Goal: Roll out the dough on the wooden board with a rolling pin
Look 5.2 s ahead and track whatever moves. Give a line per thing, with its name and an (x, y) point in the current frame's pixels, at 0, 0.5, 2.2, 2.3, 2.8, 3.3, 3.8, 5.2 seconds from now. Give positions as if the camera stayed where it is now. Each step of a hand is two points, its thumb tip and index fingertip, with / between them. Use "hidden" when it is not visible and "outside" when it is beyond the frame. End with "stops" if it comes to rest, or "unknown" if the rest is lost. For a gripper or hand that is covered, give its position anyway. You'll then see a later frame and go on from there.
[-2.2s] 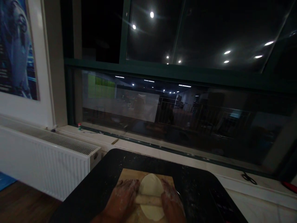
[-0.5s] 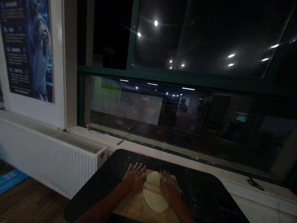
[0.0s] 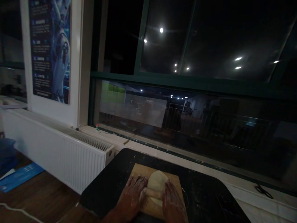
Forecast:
wooden rolling pin: (154, 194) (157, 194) (164, 196) (164, 197) (166, 203) (165, 201) (167, 202) (168, 195)
pale flat dough: (157, 187) (159, 189) (162, 188) (162, 188) (163, 188) (163, 189) (163, 189) (163, 185)
left hand: (144, 192)/(149, 180) (148, 189)/(153, 179) (152, 185)/(160, 179) (150, 182)/(158, 175) (154, 188)/(160, 178) (153, 187)/(160, 177) (155, 188)/(160, 178) (157, 188)/(161, 178)
right hand: (164, 194)/(164, 185) (167, 196)/(165, 186) (179, 195)/(172, 184) (184, 196)/(176, 183) (181, 204)/(178, 195) (184, 199)/(178, 188) (184, 200)/(180, 190) (181, 187)/(176, 185)

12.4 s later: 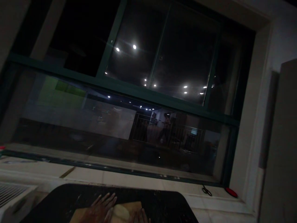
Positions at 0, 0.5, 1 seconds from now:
pale flat dough: hidden (118, 209) (118, 221)

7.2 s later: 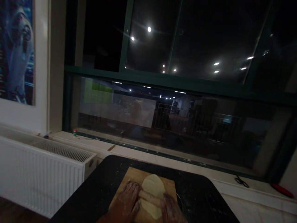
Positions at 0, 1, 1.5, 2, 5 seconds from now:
wooden rolling pin: (151, 199) (157, 180) (152, 188) (150, 199) (157, 191)
pale flat dough: (153, 196) (153, 188) (151, 193) (153, 192) (157, 192)
wooden cutting board: (145, 198) (148, 187) (146, 193) stops
left hand: (139, 199)/(142, 187) (151, 166)/(152, 167) (142, 181)/(146, 178) (138, 200)/(142, 189) (145, 182)/(155, 181)
right hand: (166, 202)/(163, 194) (170, 174)/(167, 175) (163, 188)/(161, 182) (161, 194)/(160, 188) (167, 182)/(165, 178)

